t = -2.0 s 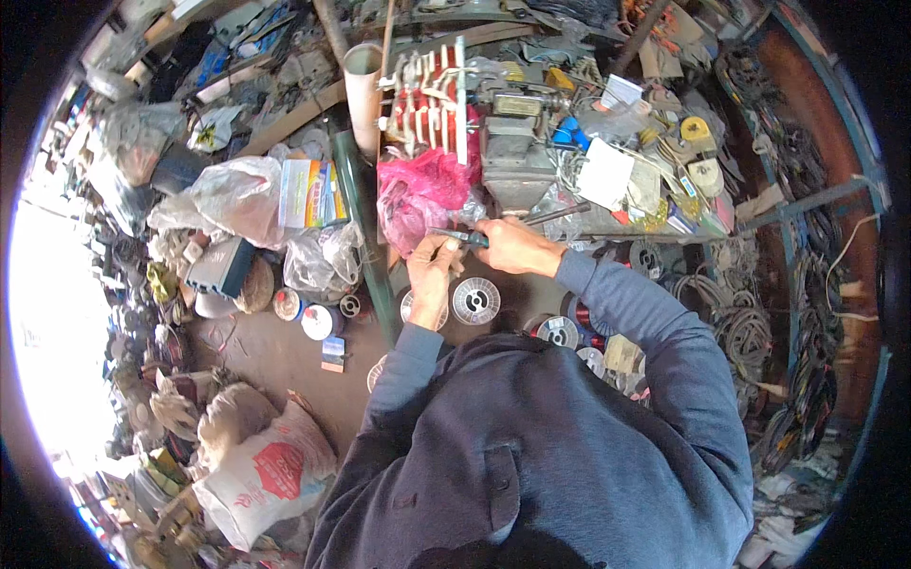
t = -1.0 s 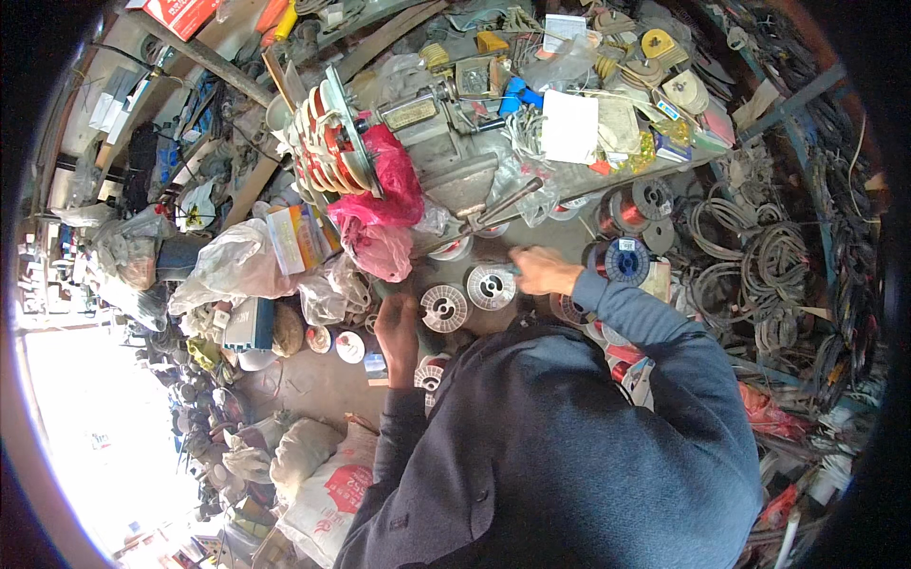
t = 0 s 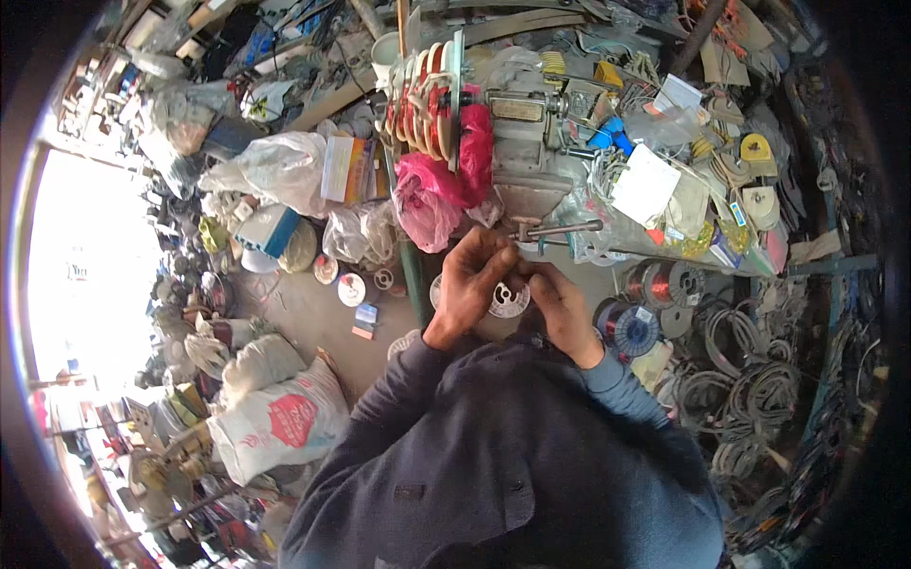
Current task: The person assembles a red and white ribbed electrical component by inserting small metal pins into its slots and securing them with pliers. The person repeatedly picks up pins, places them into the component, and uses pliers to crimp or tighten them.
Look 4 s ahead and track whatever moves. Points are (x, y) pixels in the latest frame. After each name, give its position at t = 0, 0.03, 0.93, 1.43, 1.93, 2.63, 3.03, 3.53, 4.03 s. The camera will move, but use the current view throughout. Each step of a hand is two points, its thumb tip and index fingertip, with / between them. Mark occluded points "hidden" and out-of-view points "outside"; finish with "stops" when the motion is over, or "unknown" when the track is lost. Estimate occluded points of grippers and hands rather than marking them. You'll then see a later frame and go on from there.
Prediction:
teal-handled pliers: hidden hidden (538, 187) (542, 167) hidden hidden hidden hidden hidden
left hand: (506, 252)/(503, 248) (509, 246)/(506, 241) (475, 226)/(488, 221) (434, 253)/(446, 248) (433, 254)/(444, 250) (429, 257)/(439, 252) (416, 242)/(426, 237) (383, 120)/(383, 114) (394, 109)/(408, 113)
right hand: (532, 274)/(526, 267) (530, 277)/(524, 267) (541, 193)/(544, 201) (538, 167)/(542, 172) (535, 163)/(539, 166) (531, 164)/(534, 169) (529, 173)/(539, 183) (493, 136)/(505, 126) (473, 136)/(476, 131)

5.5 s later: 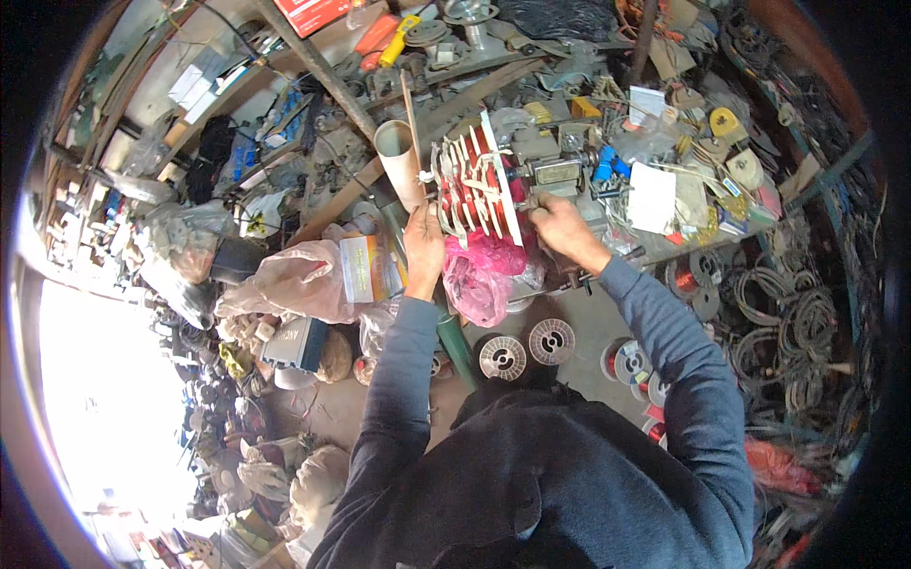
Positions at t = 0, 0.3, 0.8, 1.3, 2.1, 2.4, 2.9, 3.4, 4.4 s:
red wire coils tied with white strips: (470, 191) (470, 189) (476, 189) (487, 193) (490, 194) (481, 192) (508, 186) (504, 188) (525, 184)
white ribbed winding form: (475, 185) (474, 183) (482, 182) (488, 182) (490, 184) (485, 186) (503, 172) (500, 174) (517, 176)
left hand: (430, 207)/(437, 202) (427, 207)/(436, 203) (434, 204)/(438, 204) (438, 212)/(446, 208) (441, 214)/(447, 210) (437, 214)/(443, 212) (448, 209)/(454, 209) (445, 202)/(446, 193) (470, 180)/(499, 168)
right hand: (528, 205)/(530, 211) (517, 200)/(516, 209) (538, 198)/(537, 199) (527, 196)/(527, 202) (533, 201)/(531, 204) (532, 200)/(527, 196) (544, 192)/(544, 203) (541, 191)/(539, 194) (512, 160)/(533, 133)

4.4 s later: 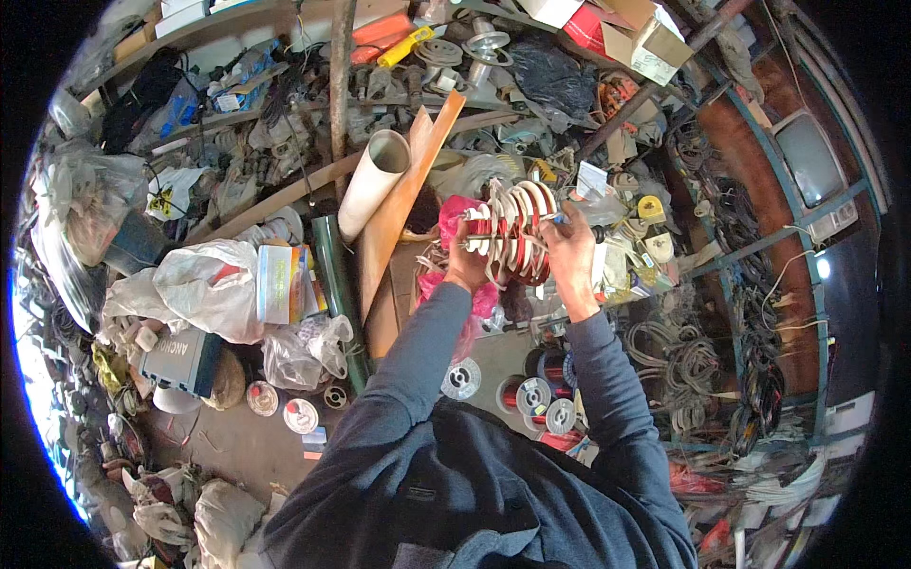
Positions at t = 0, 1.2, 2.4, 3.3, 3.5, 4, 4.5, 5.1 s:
white ribbed winding form: (508, 228) (499, 229) (493, 232) (492, 233) (489, 230) (487, 229) (482, 229) (476, 228)
left hand: (462, 220)/(493, 216) (487, 225)/(506, 225) (499, 237)/(517, 236) (490, 236)/(505, 232) (488, 236)/(506, 234) (485, 227)/(501, 221) (488, 229)/(506, 225) (473, 228)/(489, 222)
right hand: (545, 223)/(562, 202) (541, 212)/(550, 197) (532, 208)/(540, 193) (530, 201)/(537, 186) (522, 202)/(529, 184) (518, 201)/(526, 181) (501, 211)/(507, 187) (497, 196)/(508, 182)

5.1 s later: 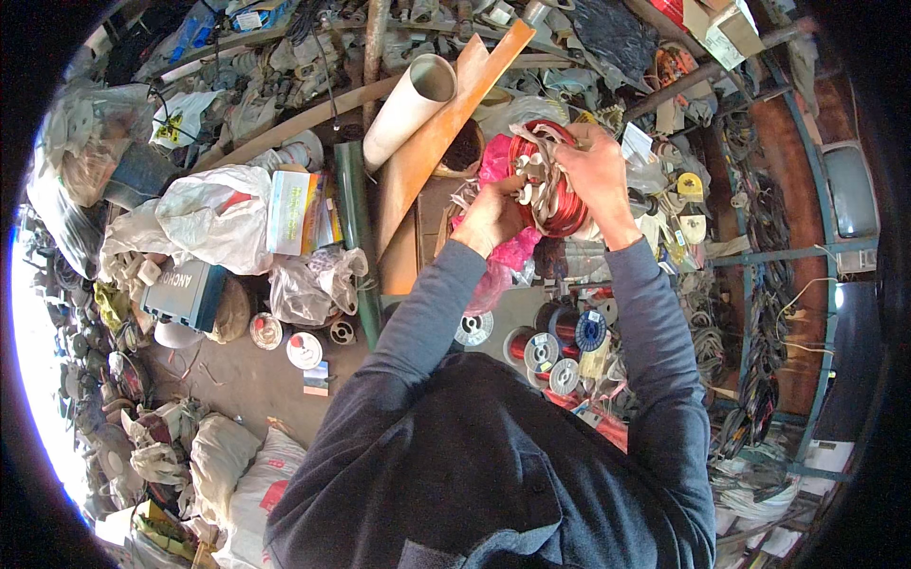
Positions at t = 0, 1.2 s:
red wire coils tied with white strips: (549, 182) (449, 206)
white ribbed winding form: (534, 176) (587, 188)
left hand: (522, 174)/(540, 170) (449, 232)/(447, 191)
right hand: (558, 144)/(570, 130) (500, 229)/(506, 206)

